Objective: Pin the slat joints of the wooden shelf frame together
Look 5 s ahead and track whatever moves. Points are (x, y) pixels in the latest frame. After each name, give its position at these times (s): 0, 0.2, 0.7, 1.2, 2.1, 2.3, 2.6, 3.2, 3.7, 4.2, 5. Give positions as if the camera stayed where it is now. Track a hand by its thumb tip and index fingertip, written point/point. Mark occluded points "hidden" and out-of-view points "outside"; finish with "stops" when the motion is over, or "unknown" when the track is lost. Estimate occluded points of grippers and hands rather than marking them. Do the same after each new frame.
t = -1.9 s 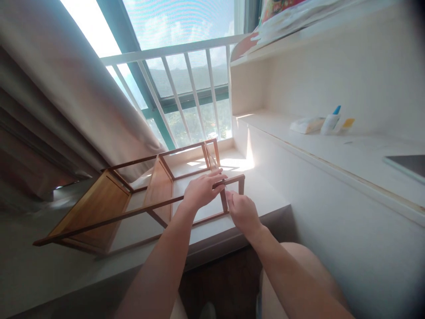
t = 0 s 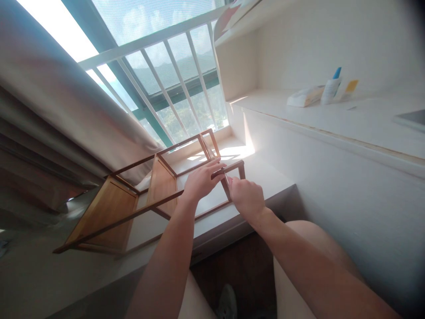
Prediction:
right hand: (230, 179)/(233, 187) (229, 178)/(232, 186) (228, 176)/(226, 190) (228, 178)/(232, 190) (228, 179)/(228, 188) (228, 180)/(230, 187) (226, 179)/(228, 187) (226, 176)/(224, 191) (224, 181)/(234, 187) (227, 179)/(231, 191) (227, 177)/(228, 187)

